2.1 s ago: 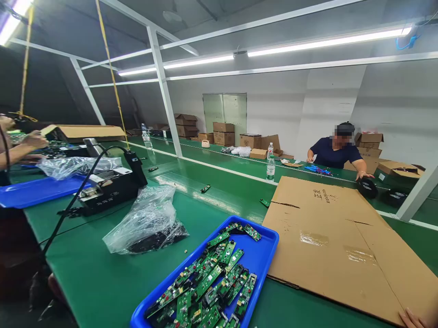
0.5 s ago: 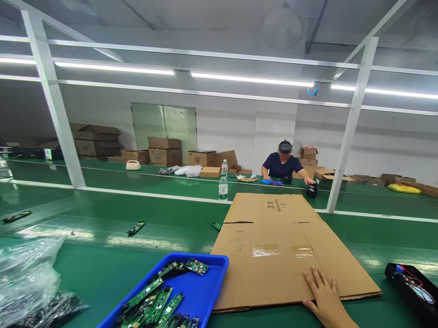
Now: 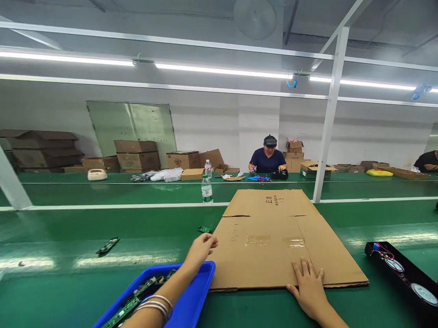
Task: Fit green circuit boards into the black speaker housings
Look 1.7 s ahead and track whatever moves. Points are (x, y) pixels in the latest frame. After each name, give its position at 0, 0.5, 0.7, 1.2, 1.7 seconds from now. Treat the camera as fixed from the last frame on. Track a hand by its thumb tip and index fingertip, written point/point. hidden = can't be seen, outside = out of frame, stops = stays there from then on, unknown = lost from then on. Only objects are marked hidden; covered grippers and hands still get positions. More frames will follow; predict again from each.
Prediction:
green circuit board: (205, 230) (205, 230) (205, 230) (209, 232) (252, 237)
left hand: (217, 234)/(217, 239) (186, 240)/(184, 240) (206, 237)/(208, 229) (209, 236)/(208, 233) (253, 233)/(252, 234)
right hand: (289, 284)/(292, 262) (303, 282)/(303, 262) (302, 283)/(302, 263) (300, 282)/(301, 263) (302, 275)/(303, 263)

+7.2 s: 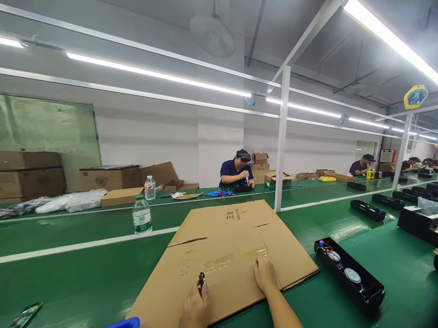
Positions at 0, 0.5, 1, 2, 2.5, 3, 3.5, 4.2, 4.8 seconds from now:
black speaker housing: (241, 186) (241, 186) (241, 186) (241, 186) (241, 186) (241, 186) (241, 186) (241, 186) (236, 217)
right hand: (254, 264)/(256, 265) (253, 265)/(256, 264) (254, 265)/(257, 265) (261, 257)/(263, 255) (258, 262)/(261, 259) (258, 261)/(262, 253) (257, 258)/(262, 250) (258, 258)/(262, 252) (234, 239)/(234, 233)

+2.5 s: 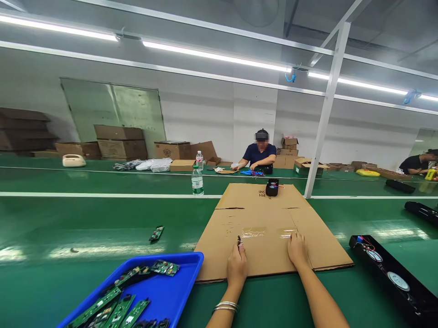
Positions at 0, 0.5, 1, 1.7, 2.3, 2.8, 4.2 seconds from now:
green circuit board: (240, 241) (242, 240) (244, 237) (244, 238) (244, 239) (242, 239) (232, 278)
black speaker housing: (272, 187) (272, 187) (272, 187) (272, 187) (265, 192) (264, 203) outside
left hand: (243, 245)/(242, 243) (245, 244)/(244, 241) (246, 241)/(245, 238) (246, 241)/(245, 237) (243, 244)/(243, 239) (241, 244)/(242, 238) (227, 271)/(237, 272)
right hand: (288, 239)/(291, 237) (288, 238)/(291, 233) (286, 235)/(291, 230) (287, 236)/(292, 231) (266, 214)/(267, 210) (257, 224)/(260, 221) outside

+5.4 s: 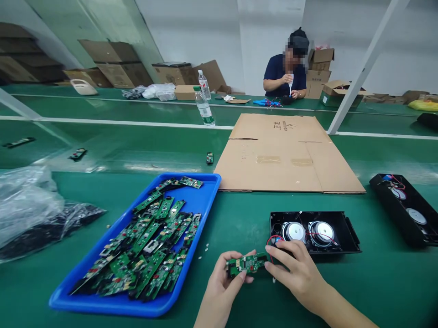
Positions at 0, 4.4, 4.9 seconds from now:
right hand: (277, 262)/(265, 266) (307, 258)/(292, 265) (277, 255)/(276, 260)

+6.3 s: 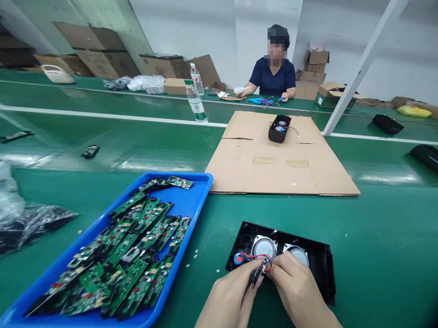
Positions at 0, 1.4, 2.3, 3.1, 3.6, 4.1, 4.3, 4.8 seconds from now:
green circuit board: (258, 272) (258, 266) (266, 269) (275, 267) hidden hidden hidden hidden
black speaker housing: (282, 258) (282, 258) (282, 258) (289, 258) (333, 244) outside stops
left hand: (256, 278)/(267, 262) (263, 272)/(266, 255) (271, 271)/(284, 260) unknown
right hand: (271, 271)/(264, 280) (286, 273)/(284, 277) (280, 269)/(277, 267) (306, 294)/(289, 239) unknown

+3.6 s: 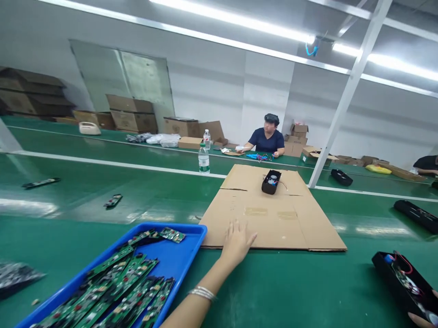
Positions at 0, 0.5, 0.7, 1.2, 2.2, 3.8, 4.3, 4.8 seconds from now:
black speaker housing: (312, 292) (359, 245) (359, 245) (359, 245) (359, 245) (359, 245) (359, 245) hidden
black speaker housing: (271, 181) (271, 181) (271, 181) (270, 181) hidden (318, 322) stops
left hand: (253, 233)/(246, 221) (240, 219)/(235, 217) (239, 220)/(234, 219) (235, 221)/(234, 217) (238, 221)/(236, 217) unknown

